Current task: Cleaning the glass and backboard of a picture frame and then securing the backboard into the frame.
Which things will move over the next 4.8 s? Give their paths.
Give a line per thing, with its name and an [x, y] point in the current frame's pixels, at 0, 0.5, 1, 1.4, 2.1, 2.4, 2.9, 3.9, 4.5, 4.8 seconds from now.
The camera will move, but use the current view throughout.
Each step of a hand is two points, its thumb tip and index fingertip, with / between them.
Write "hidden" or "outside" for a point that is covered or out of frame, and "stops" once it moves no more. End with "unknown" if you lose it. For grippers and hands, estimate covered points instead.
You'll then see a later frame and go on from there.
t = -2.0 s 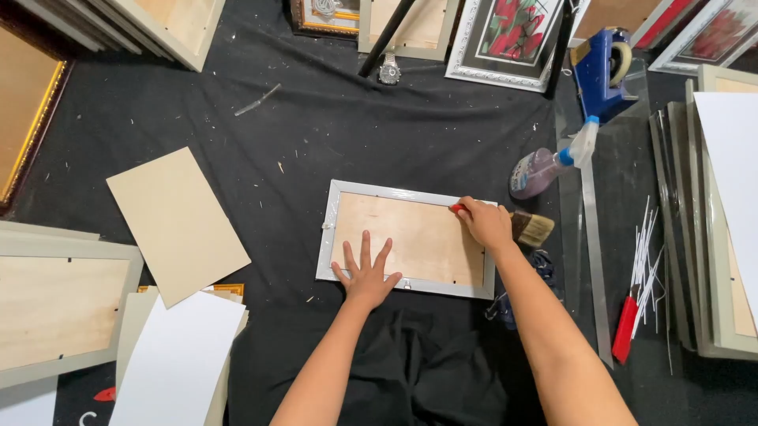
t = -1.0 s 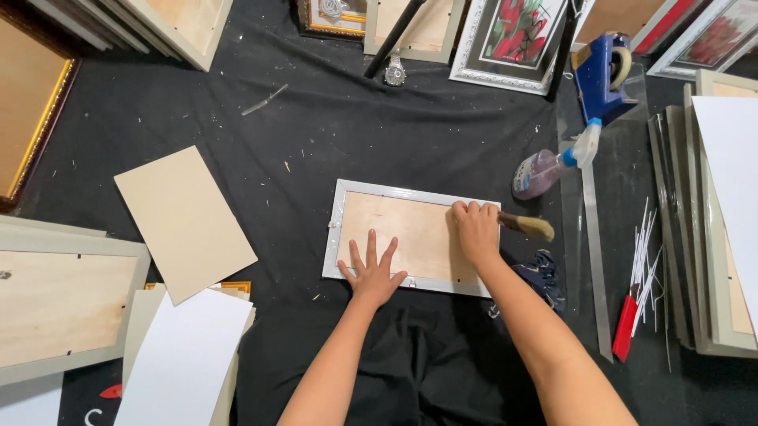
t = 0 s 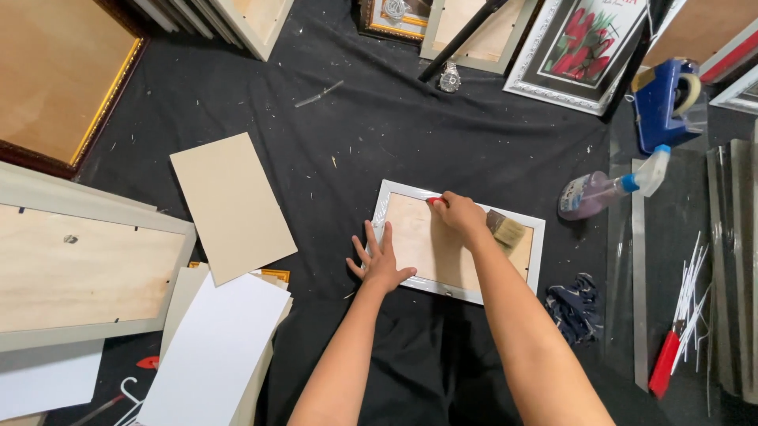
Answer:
paintbrush with red-tipped handle: [486, 220] [485, 218] [483, 221] [468, 227] [436, 229] [427, 219] [438, 245] [438, 246] [432, 251] [516, 271]
left hand: [413, 271]/[386, 224] [413, 271]/[386, 224] [413, 271]/[385, 225] [410, 272]/[385, 225] [393, 255]/[379, 224] [391, 257]/[381, 223] [387, 259]/[381, 225] [387, 257]/[369, 224] [384, 246]/[371, 222] [392, 255]/[368, 223]
right hand: [436, 201]/[442, 202] [436, 203]/[441, 203] [433, 208]/[440, 207] [432, 218]/[433, 210] [389, 228]/[396, 225] [391, 228]/[391, 230] [389, 251]/[394, 233] [395, 246]/[397, 231] [397, 237]/[396, 233] [463, 257]/[462, 245]

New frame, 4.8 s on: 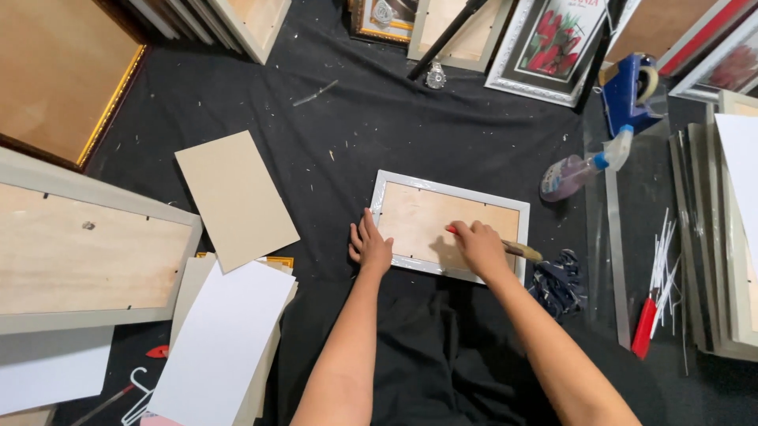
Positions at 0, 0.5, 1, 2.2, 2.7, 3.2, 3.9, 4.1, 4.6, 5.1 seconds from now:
paintbrush with red-tipped handle: [505, 245] [584, 275] [572, 280] [514, 257] [502, 269] [457, 249] [426, 201] [528, 214] [397, 182] [551, 199]
left hand: [389, 240]/[366, 211] [387, 238]/[376, 212] [386, 237]/[376, 213] [368, 237]/[365, 235] [370, 235]/[367, 234] [357, 223]/[367, 232] [370, 242]/[366, 234] stops
right hand: [456, 236]/[454, 226] [539, 268]/[531, 254] [513, 265]/[515, 247] [521, 253]/[522, 249] [499, 268]/[501, 268] [470, 244]/[468, 240] [436, 198]/[436, 194] [533, 203]/[536, 204] [405, 177]/[405, 175] [560, 196]/[561, 194]

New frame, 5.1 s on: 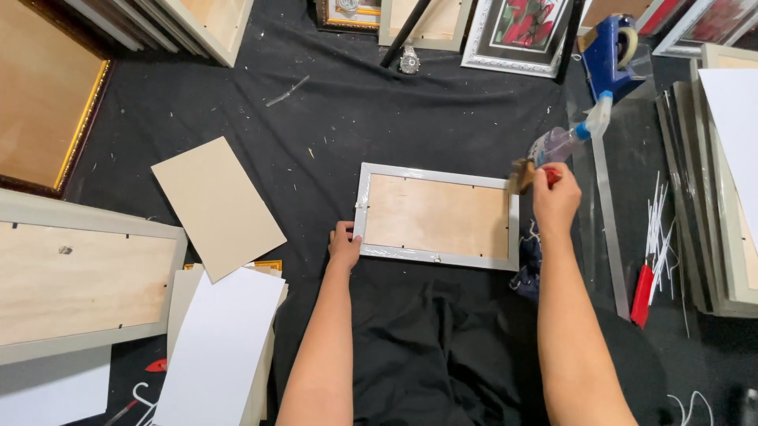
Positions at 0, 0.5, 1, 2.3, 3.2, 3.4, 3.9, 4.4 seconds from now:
paintbrush with red-tipped handle: [533, 176] [531, 209] [517, 248] [395, 168] [542, 192] [461, 198] [498, 228] [398, 250]
left hand: [357, 237]/[352, 228] [356, 237]/[352, 228] [359, 234]/[352, 229] [332, 213]/[357, 225] [334, 211]/[354, 225] stops
right hand: [542, 172]/[543, 170] [538, 209]/[537, 205] [523, 240]/[524, 241] [404, 160]/[403, 159] [550, 180]/[553, 181] [464, 193]/[464, 192] [513, 225]/[513, 221] [406, 248]/[407, 243]

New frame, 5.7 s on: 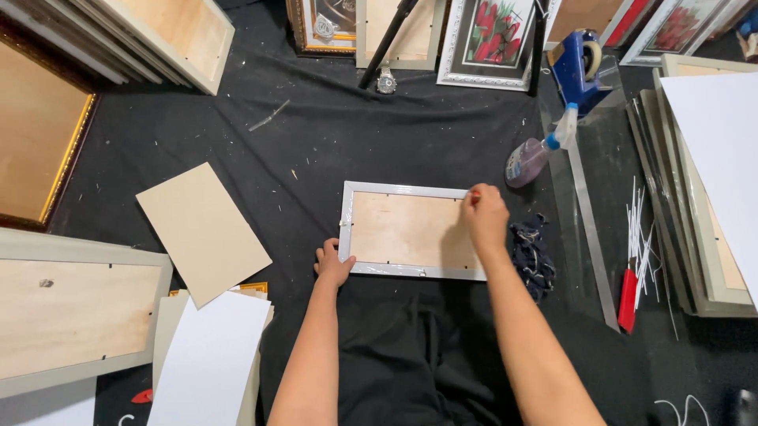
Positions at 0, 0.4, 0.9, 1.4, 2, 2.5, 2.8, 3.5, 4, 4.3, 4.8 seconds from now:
paintbrush with red-tipped handle: [469, 205] [343, 212] [444, 256] [459, 265] [517, 236] [442, 225] [502, 204] [507, 235] [535, 250] [530, 248] [539, 258]
left hand: [353, 258]/[338, 244] [328, 234]/[332, 243] [325, 232]/[342, 241] [350, 237]/[340, 241] [377, 276]/[331, 239] [381, 274]/[330, 237] [381, 272]/[331, 237] [379, 270]/[332, 236] [376, 272]/[332, 240] [378, 266]/[343, 232] [350, 244]/[340, 248]
right hand: [472, 196]/[473, 194] [360, 201]/[358, 199] [458, 238]/[456, 239] [474, 249]/[473, 245] [520, 226]/[518, 222] [427, 242]/[419, 232] [476, 218]/[477, 209] [515, 227]/[514, 222] [510, 274]/[518, 252] [502, 251]/[514, 239] [486, 259]/[502, 242]

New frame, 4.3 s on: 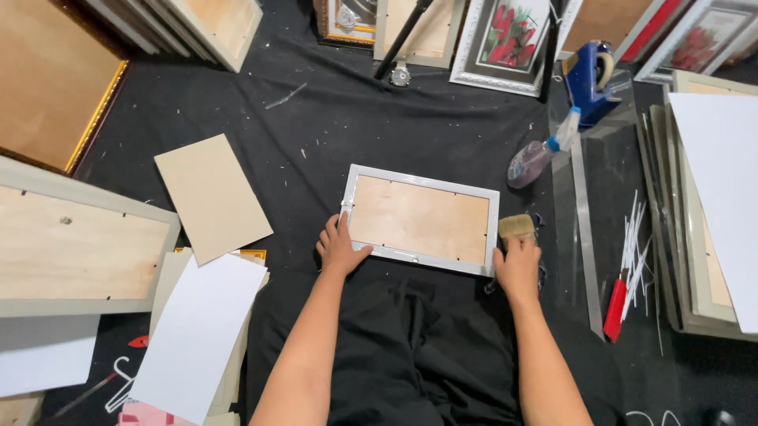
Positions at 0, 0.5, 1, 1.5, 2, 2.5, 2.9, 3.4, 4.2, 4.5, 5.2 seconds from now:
dark blue rag: [539, 254] [539, 254] [539, 254] [543, 250] [564, 250] [531, 248] [416, 216] [468, 231] [445, 227] [419, 228] [503, 244]
left hand: [373, 249]/[344, 214] [349, 226]/[339, 230] [360, 228]/[342, 218] [352, 226]/[341, 217] [345, 224]/[342, 217] [355, 225]/[345, 218] [358, 225]/[348, 219] [366, 229]/[350, 220] [363, 232]/[341, 200] [366, 236]/[346, 203] [361, 231]/[343, 202]
right hand: [495, 249]/[509, 239] [479, 255]/[497, 241] [482, 251]/[496, 243] [546, 242]/[544, 245] [590, 244]/[586, 247] [546, 237]/[562, 223] [386, 230]/[400, 210] [465, 247]/[457, 228] [447, 245]/[435, 226] [407, 245]/[403, 225] [497, 255]/[493, 239]

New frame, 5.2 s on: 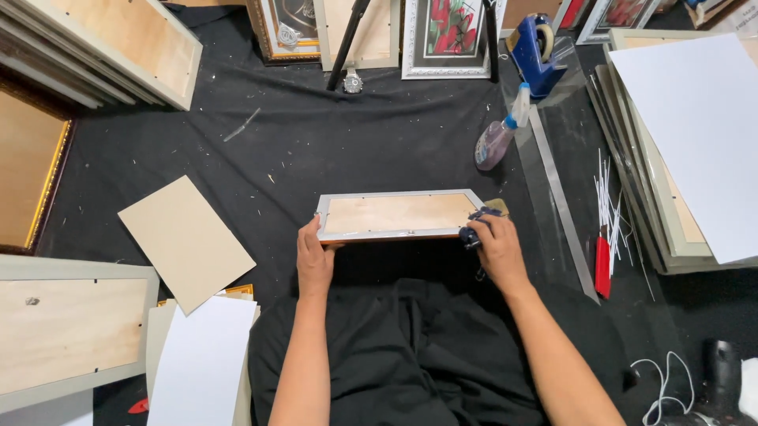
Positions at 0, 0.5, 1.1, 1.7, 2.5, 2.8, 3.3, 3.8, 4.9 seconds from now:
white picture frame with wooden backboard: [403, 215] [374, 216] [387, 216] [463, 213] [417, 227] [398, 225] [428, 217] [430, 211] [395, 214]
dark blue rag: [477, 227] [446, 245] [505, 231] [529, 220] [409, 214] [428, 213] [392, 199] [407, 193] [439, 196]
left hand: [342, 242]/[317, 218] [410, 236]/[414, 230] [416, 229]/[411, 232] [406, 231]/[402, 222] [353, 233]/[361, 238] [337, 230]/[354, 232] [347, 211]/[361, 221] [357, 197]/[365, 210] [311, 204]/[336, 220]
right hand: [478, 237]/[470, 223] [450, 249]/[436, 240] [516, 219]/[524, 207] [549, 209]/[539, 196] [362, 248]/[362, 222] [409, 246]/[404, 222] [363, 233]/[358, 212] [368, 218]/[368, 200] [441, 218]/[442, 207]

